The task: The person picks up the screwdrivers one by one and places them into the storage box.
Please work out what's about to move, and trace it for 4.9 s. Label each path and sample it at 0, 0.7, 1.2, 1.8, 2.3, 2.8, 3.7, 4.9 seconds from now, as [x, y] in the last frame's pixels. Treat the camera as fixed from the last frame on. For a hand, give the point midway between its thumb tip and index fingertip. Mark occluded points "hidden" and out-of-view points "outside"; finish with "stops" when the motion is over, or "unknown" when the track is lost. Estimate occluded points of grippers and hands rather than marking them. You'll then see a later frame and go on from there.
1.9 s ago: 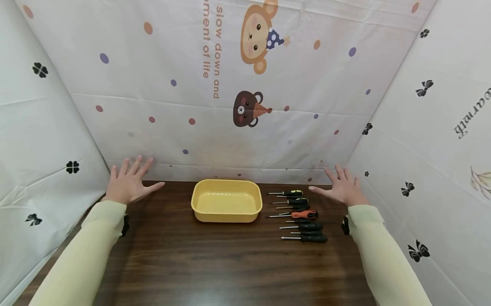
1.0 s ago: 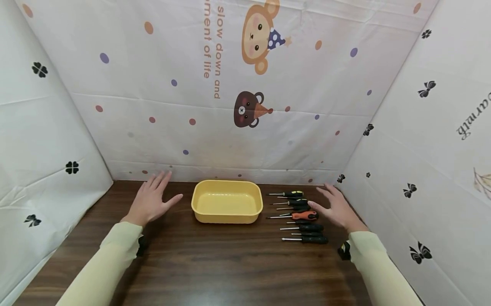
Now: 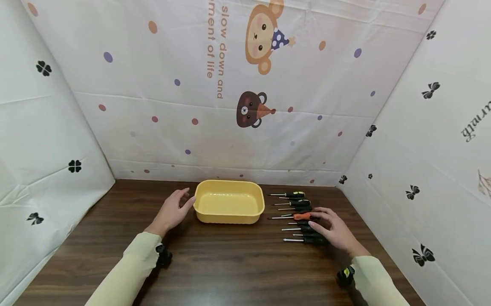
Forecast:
slim screwdriver with dark green-black handle: [307, 241] [307, 241] [307, 241] [306, 240] [306, 240] [306, 240] [305, 236] [290, 214]
right hand: [313, 221] [316, 233] [317, 240] [319, 243] [320, 246] [320, 247] [321, 242] [305, 220]

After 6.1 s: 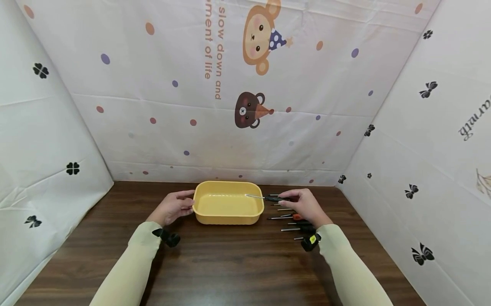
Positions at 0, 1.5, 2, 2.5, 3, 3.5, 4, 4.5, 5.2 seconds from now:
slim screwdriver with dark green-black handle: [268, 198] [243, 192] [238, 192] [233, 194] [231, 197] [231, 198] stops
right hand: [280, 202] [255, 194] [249, 194] [244, 195] [241, 197] [242, 199] [241, 202] stops

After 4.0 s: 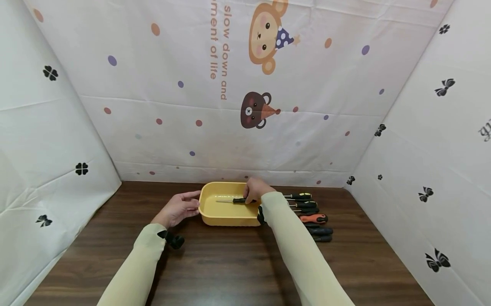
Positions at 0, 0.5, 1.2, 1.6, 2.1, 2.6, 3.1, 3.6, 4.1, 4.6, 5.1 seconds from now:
right hand: [247, 203] [247, 205] [249, 205] [249, 204] [250, 200] [257, 201] [272, 205] [292, 211] [313, 222] [323, 229] [331, 232]

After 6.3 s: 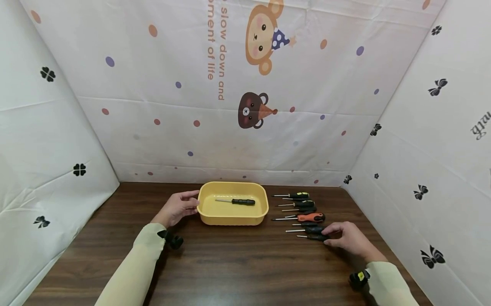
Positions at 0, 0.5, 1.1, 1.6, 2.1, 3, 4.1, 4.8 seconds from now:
small black screwdriver: [313, 237] [312, 236] [310, 233] [303, 224] [295, 217] [276, 205] [255, 201] [245, 201]
right hand: [326, 242] [323, 244] [322, 240] [314, 229] [307, 221] [285, 209] [261, 204] [249, 203]

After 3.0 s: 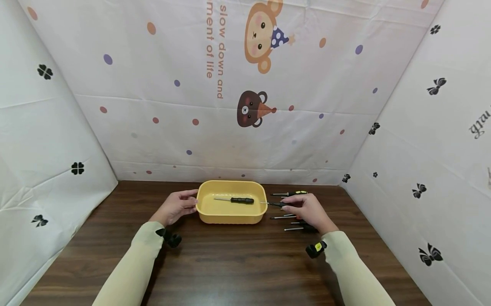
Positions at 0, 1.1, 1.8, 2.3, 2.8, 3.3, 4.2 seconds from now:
small black screwdriver: [275, 204] [254, 200] [244, 200] [240, 201] [239, 202] stops
right hand: [284, 207] [260, 203] [248, 202] [245, 201] [243, 203] [245, 207] [246, 207]

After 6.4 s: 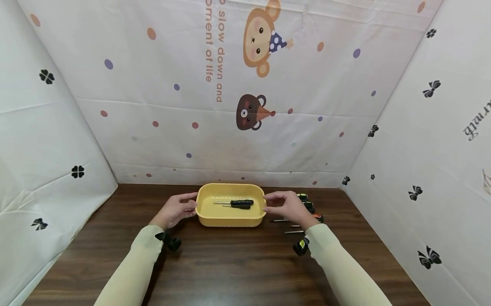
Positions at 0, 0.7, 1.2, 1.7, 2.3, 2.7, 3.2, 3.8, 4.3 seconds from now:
right hand: [265, 206] [290, 211] [304, 218] [313, 226] [318, 230] [318, 231] [318, 236] [318, 237] [311, 226]

